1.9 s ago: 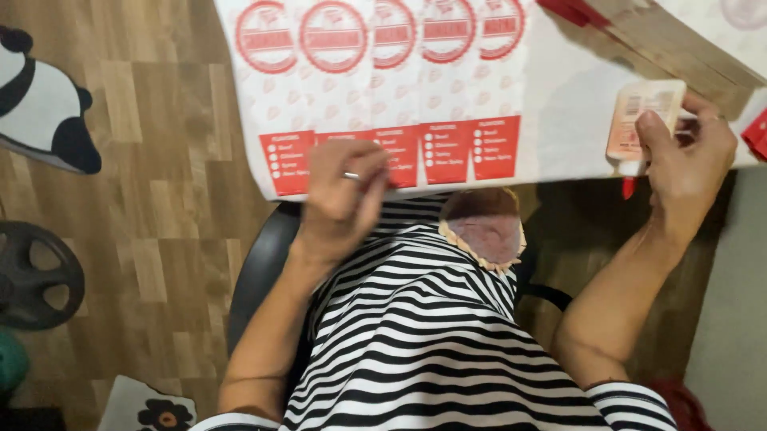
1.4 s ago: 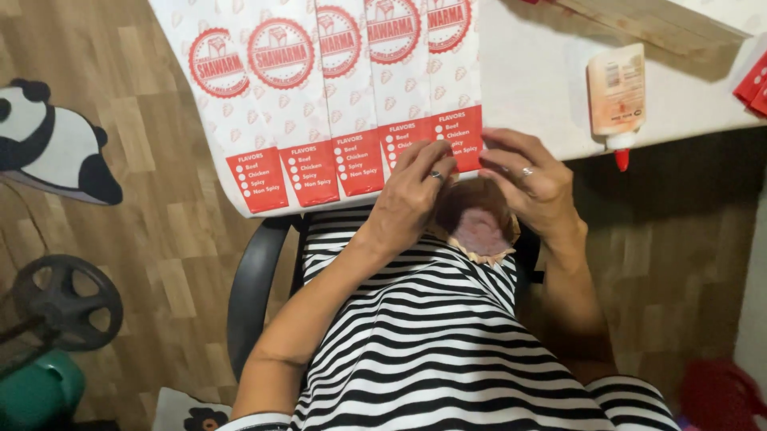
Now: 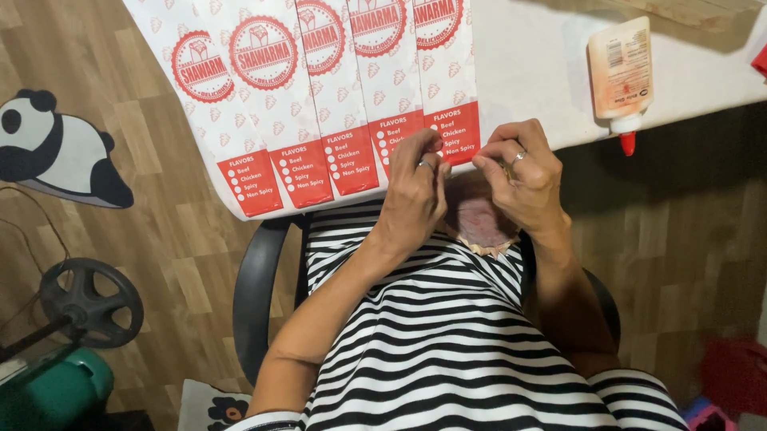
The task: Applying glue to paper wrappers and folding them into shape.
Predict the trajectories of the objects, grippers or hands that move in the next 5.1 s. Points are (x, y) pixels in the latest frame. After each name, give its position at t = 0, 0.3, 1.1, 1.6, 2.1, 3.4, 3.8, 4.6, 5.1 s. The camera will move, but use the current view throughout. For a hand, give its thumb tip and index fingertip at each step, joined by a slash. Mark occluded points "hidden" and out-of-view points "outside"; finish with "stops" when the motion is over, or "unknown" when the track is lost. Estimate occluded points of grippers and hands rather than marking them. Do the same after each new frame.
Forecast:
left hand: (446, 157)/(439, 160) (446, 159)/(438, 163) (454, 161)/(438, 152) (439, 158)/(441, 155) (450, 160)/(440, 153) (401, 180)/(410, 166) (384, 178)/(382, 171) (386, 180)/(381, 177) (386, 179)/(384, 181)
right hand: (474, 151)/(483, 154) (471, 152)/(487, 152) (476, 141)/(491, 133) (475, 140)/(491, 128) (447, 146)/(487, 121) (455, 151)/(466, 137) (408, 177)/(408, 165) (413, 169)/(410, 167) (418, 170)/(424, 171)

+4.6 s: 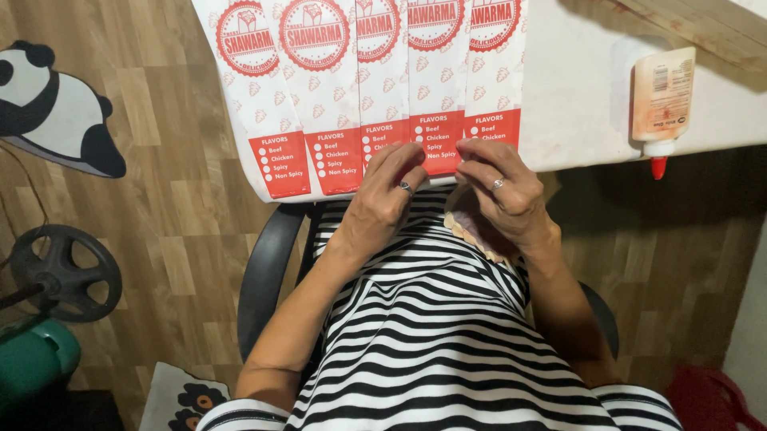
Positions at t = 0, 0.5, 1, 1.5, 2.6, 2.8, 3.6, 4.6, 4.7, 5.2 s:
left hand: (430, 176)/(424, 173) (427, 176)/(422, 177) (426, 174)/(419, 174) (439, 169)/(421, 167) (419, 197)/(410, 179) (367, 194)/(360, 178) (365, 191)/(364, 187) (371, 183)/(358, 192) (366, 183)/(357, 190) (371, 178)/(360, 173)
right hand: (459, 168)/(455, 166) (460, 170)/(465, 172) (437, 161)/(449, 153) (455, 162)/(457, 157) (454, 165)/(456, 157) (392, 188)/(391, 176) (393, 182)/(391, 181) (376, 176)/(395, 168) (391, 172)/(404, 167) (397, 171)/(404, 168)

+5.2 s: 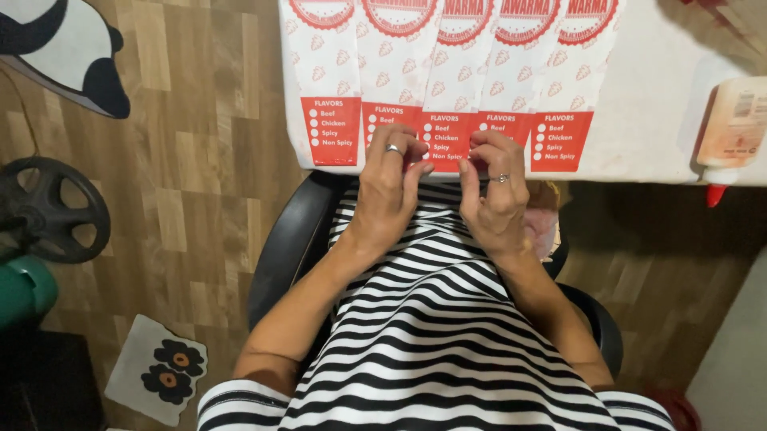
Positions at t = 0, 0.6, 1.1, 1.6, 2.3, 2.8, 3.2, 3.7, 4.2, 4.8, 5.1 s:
left hand: (432, 160)/(421, 153) (445, 161)/(426, 155) (393, 180)/(385, 164) (363, 168)/(363, 161) (364, 170)/(364, 163) (364, 163)/(363, 162) (370, 154)/(359, 162) (356, 152)/(353, 151) (363, 150)/(358, 140) (373, 154)/(360, 141) (364, 154)/(356, 143)
right hand: (464, 157)/(472, 155) (459, 157)/(466, 151) (428, 167)/(435, 153) (392, 168)/(393, 166) (399, 164)/(400, 162) (394, 162)/(398, 163) (393, 155)/(405, 161) (396, 155)/(409, 156) (397, 188)/(384, 178) (411, 198)/(406, 195) (409, 199)/(391, 195)

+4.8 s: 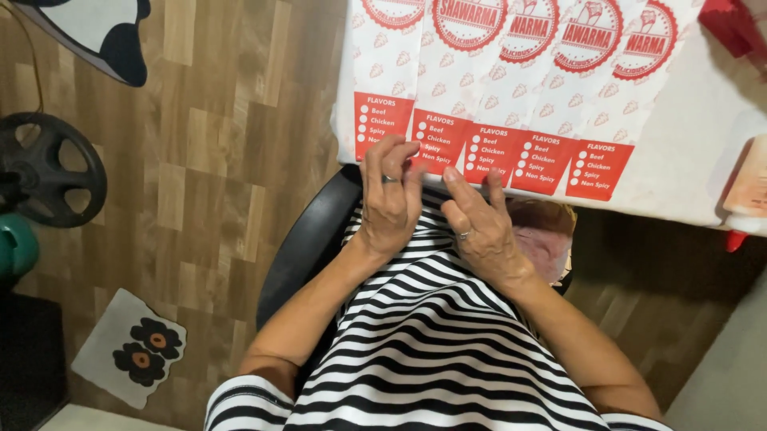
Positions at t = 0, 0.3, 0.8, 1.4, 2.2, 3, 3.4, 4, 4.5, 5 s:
left hand: (425, 162)/(415, 147) (417, 161)/(412, 149) (418, 158)/(412, 147) (409, 157)/(415, 148) (534, 247)/(534, 244) (524, 232)/(517, 224) (533, 255)/(514, 252) (482, 174)/(456, 176) (463, 179)/(442, 175) (459, 206)/(498, 188)
right hand: (450, 209)/(446, 205) (454, 210)/(437, 204) (447, 214)/(427, 201) (470, 209)/(452, 202) (537, 246)/(545, 237) (555, 245)/(565, 244) (556, 228)/(562, 232) (497, 174)/(500, 170) (492, 166)/(495, 162) (525, 167)/(531, 163)

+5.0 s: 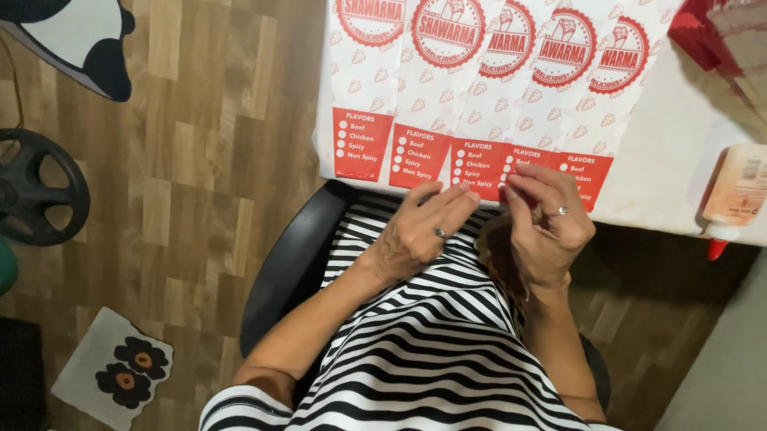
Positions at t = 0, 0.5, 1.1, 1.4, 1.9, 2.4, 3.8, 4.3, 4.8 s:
left hand: (441, 221)/(481, 202) (441, 211)/(467, 192) (416, 177)/(392, 192) (401, 171)/(389, 187) (390, 173)/(395, 186) (337, 179)/(298, 187) (324, 166)/(324, 170) (332, 163)/(317, 167) (308, 156)/(310, 161)
right hand: (507, 181)/(512, 176) (516, 181)/(525, 178) (426, 174)/(435, 169) (433, 176)/(434, 171) (434, 180)/(433, 172) (392, 186)/(385, 178) (356, 171)/(363, 174) (355, 168)/(368, 179) (359, 169)/(363, 165)

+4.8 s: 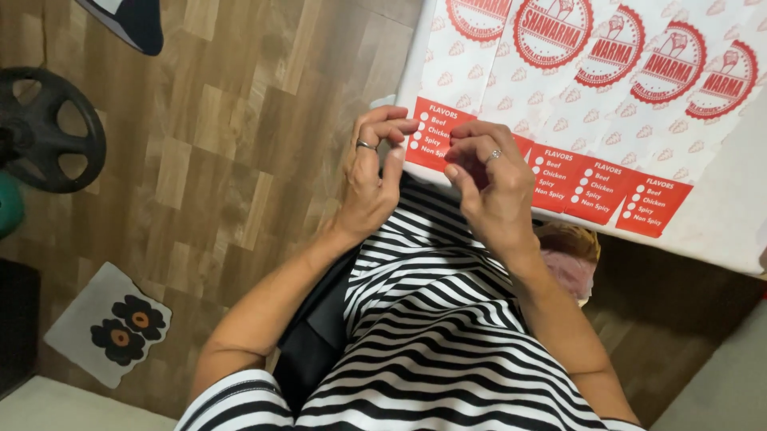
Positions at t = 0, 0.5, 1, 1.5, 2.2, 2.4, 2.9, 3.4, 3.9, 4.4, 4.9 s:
pink cloth with frilly edge: (568, 262) (568, 262) (568, 262) (568, 262) (568, 262) (568, 262) (577, 275) (559, 270) (581, 274) (612, 280) (612, 280)
left hand: (397, 140)/(399, 146) (416, 149)/(401, 136) (436, 157)/(408, 126) (419, 149)/(405, 127) (409, 148)/(421, 134) (464, 209)/(468, 216) (548, 280)/(549, 263) (553, 261)/(552, 254) (546, 280)/(517, 278) (486, 178)/(457, 156) (482, 179)/(479, 170)
right hand: (443, 161)/(451, 158) (431, 157)/(446, 158) (445, 159)/(450, 157) (431, 215)/(421, 194) (484, 261)/(467, 247) (554, 266)/(552, 258) (558, 273)/(571, 273) (556, 275)/(569, 273) (573, 276)/(586, 276) (504, 227)/(498, 218) (521, 235)/(513, 233)

